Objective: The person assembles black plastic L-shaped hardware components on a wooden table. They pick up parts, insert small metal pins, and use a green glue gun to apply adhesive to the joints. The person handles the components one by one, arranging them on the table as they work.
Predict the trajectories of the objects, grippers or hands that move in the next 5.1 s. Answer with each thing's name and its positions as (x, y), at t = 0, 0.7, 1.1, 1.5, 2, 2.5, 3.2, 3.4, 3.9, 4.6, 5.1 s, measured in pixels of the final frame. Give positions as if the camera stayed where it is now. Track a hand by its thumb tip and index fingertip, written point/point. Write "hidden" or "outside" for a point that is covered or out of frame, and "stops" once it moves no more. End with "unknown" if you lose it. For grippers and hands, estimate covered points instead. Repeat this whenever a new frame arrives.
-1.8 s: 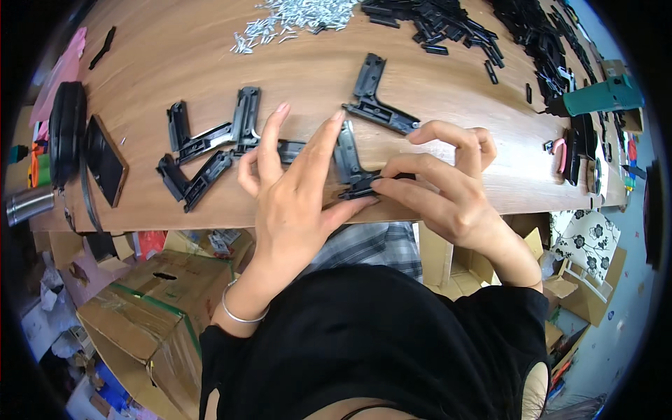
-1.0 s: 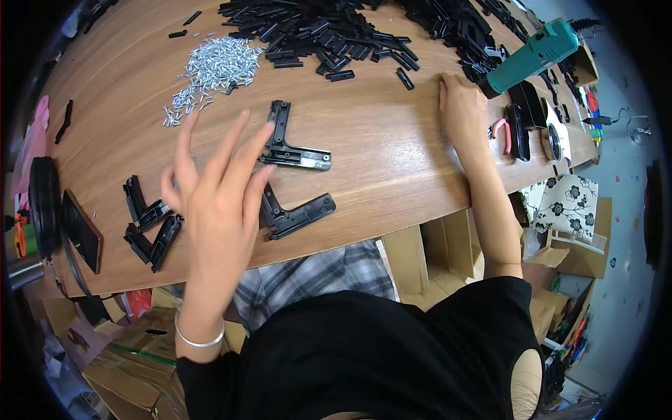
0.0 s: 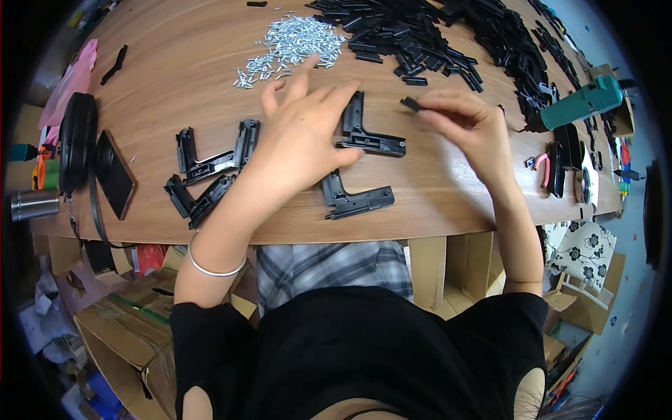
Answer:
black L-shaped plastic shell: (247, 147) (247, 147) (251, 168) (254, 170) (267, 148) (269, 146) (269, 140) (282, 140) stops
black L-shaped plastic shell: (195, 168) (195, 168) (195, 168) (195, 168) (195, 168) (195, 168) (195, 168) (195, 168) (217, 153) (219, 145) (219, 145)
black L-shaped plastic shell: (194, 208) (194, 208) (194, 208) (194, 208) (194, 208) (194, 208) (194, 208) (194, 208) (194, 208) (222, 198) (215, 199)
small black plastic insert: (411, 104) (413, 79) hidden hidden hidden hidden hidden hidden hidden hidden hidden
small black plastic insert: hidden hidden (414, 75) (381, 109) (382, 106) (287, 135) (277, 148) hidden hidden hidden hidden
left hand: (351, 147)/(356, 86) (358, 154)/(350, 89) (269, 175)/(265, 115) (269, 179)/(257, 125) (277, 161)/(263, 107) (279, 158)/(258, 84) (279, 159)/(258, 95) (274, 163)/(237, 102) (231, 160)/(205, 121) (227, 179)/(191, 130) (228, 172)/(188, 122)
right hand: (429, 121)/(423, 104) (413, 113)/(405, 102) (423, 84)/(421, 73) (410, 91)/(396, 80) (396, 109)/(387, 89) (319, 131)/(307, 121) (309, 157)/(291, 148) (358, 83)/(347, 73) (380, 54)/(376, 43) (351, 17)/(350, 11) outside

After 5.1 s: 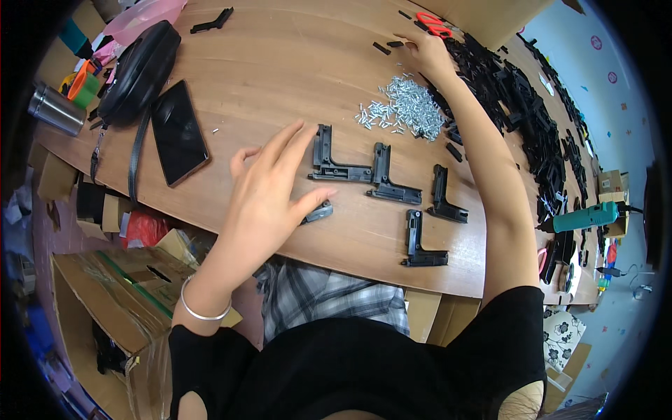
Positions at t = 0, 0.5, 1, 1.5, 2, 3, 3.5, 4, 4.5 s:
small black plastic insert: hidden hidden hidden hidden hidden hidden hidden (480, 130) (393, 160)
left hand: (327, 195)/(307, 130) (326, 220)/(303, 151) (329, 220)/(316, 136) (337, 221)/(320, 138) (334, 213)/(311, 137) (324, 203)/(304, 135) (330, 207)/(309, 138) unknown
right hand: (407, 45)/(397, 34) (393, 67)/(390, 59) (509, 146)/(509, 133) (515, 158)/(514, 147) (500, 162)/(499, 150) (499, 162)/(504, 150) (485, 142)/(481, 135) (485, 135)/(483, 124) (413, 169)/(404, 149)

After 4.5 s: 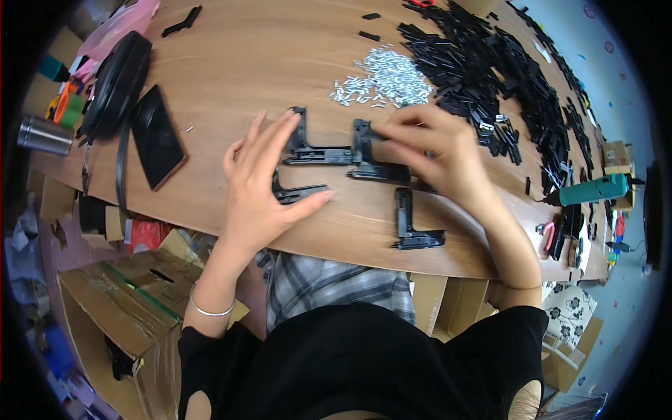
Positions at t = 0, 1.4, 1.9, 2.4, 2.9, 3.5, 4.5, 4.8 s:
small black plastic insert: hidden hidden hidden (464, 102) (463, 117) (455, 95) hidden hidden
small black plastic insert: hidden hidden hidden hidden hidden hidden (421, 101) (308, 191)
left hand: (322, 194)/(293, 119) (300, 214)/(251, 146) (293, 205)/(248, 141) (296, 203)/(251, 135) (295, 203)/(258, 138) (295, 206)/(258, 143) (301, 205)/(258, 141) (303, 207)/(257, 139)
right hand: (398, 143)/(386, 122) (476, 94)/(473, 86) (467, 109)/(464, 96) (467, 105)/(462, 90) (466, 123)/(455, 103) (482, 107)/(462, 90) (434, 104)/(426, 93) (331, 189)/(319, 175)

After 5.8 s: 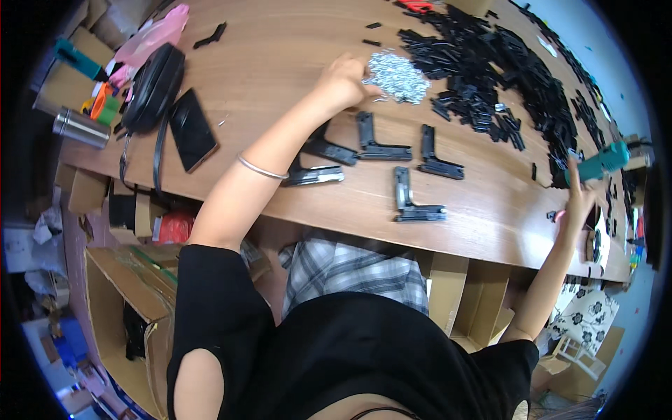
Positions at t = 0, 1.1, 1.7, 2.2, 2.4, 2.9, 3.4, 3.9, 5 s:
green electric screwdriver: (594, 166) (551, 135) (530, 136) (514, 129) (507, 123) (539, 132) (539, 137) (530, 189) (508, 173)
left hand: (374, 88)/(360, 72) (442, 166)/(442, 155) (433, 183)/(431, 124) (433, 180)/(430, 134) (438, 177)/(435, 136) (398, 95)/(392, 65) (388, 85)/(386, 78) (423, 205)/(422, 196) (422, 218)/(414, 167)
right hand: (566, 160)/(592, 164) (516, 114)/(512, 138) (481, 123)/(496, 94) (475, 121)/(478, 96) (482, 120)/(474, 95) (533, 116)/(521, 99) (534, 121)/(536, 85) (512, 177)/(510, 126) (502, 162)/(493, 102)

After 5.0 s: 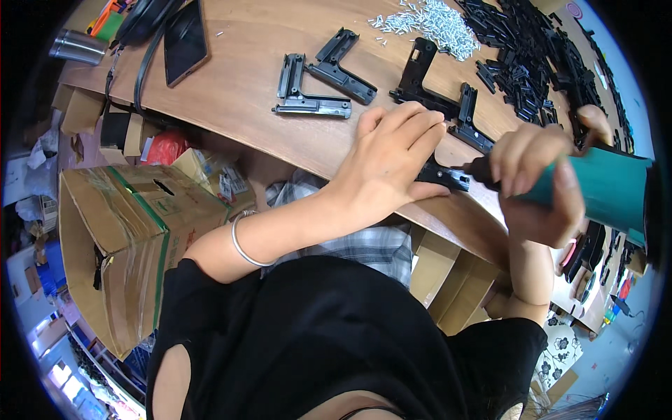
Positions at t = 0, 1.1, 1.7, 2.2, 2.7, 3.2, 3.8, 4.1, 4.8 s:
green electric screwdriver: (572, 184) (596, 83) (573, 71) (547, 48) (517, 33) (545, 32) (566, 47) (524, 1) outside
left hand: (437, 193)/(446, 129) (404, 27)/(411, 18) (432, 92)/(425, 74) (417, 100)/(428, 47) (414, 101)/(420, 56) (425, 99)/(428, 51) (397, 21)/(395, 14) (386, 65)/(381, 48) (364, 104)/(342, 30)

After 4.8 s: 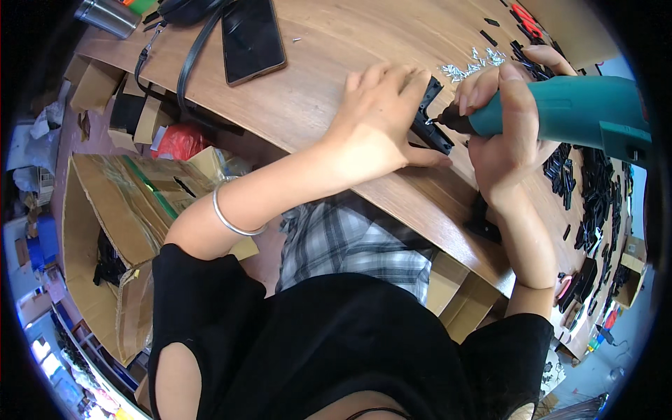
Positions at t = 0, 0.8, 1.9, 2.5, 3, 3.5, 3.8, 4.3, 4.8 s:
black L-shaped plastic shell: (480, 225) (480, 225) (480, 225) (480, 225) (480, 225) (480, 225) (480, 225) (469, 246) (501, 280)
black L-shaped plastic shell: (510, 188) (510, 188) (510, 188) (510, 188) (510, 188) (510, 188) (510, 188) (487, 239) (503, 277)
black L-shaped plastic shell: (423, 124) (430, 128) (427, 115) (427, 115) (427, 115) (444, 111) (445, 136) (464, 175) (492, 223)
black L-shaped plastic shell: (364, 117) (364, 117) (364, 117) (402, 143) (405, 146) (424, 125) (408, 129) (416, 167) (454, 195)
green electric screwdriver: (556, 110) (555, 102) (578, 135) (562, 138) (559, 129) (606, 221) (603, 225) (603, 225) hidden
left hand: (435, 151)/(430, 76) (438, 155)/(432, 98) (445, 127)/(442, 111) (409, 166)/(402, 82) (407, 168)/(405, 98) (442, 148)/(448, 101) (427, 160)/(471, 107) (439, 197)/(465, 166) (464, 229)/(494, 212)
right hand: (505, 75)/(520, 44) (488, 74)/(482, 45) (584, 106)/(574, 60) (492, 100)/(503, 59) (484, 125)/(480, 30) (591, 207)/(617, 228) (454, 231)/(517, 174) (451, 259)/(475, 241) (474, 282)/(502, 279)

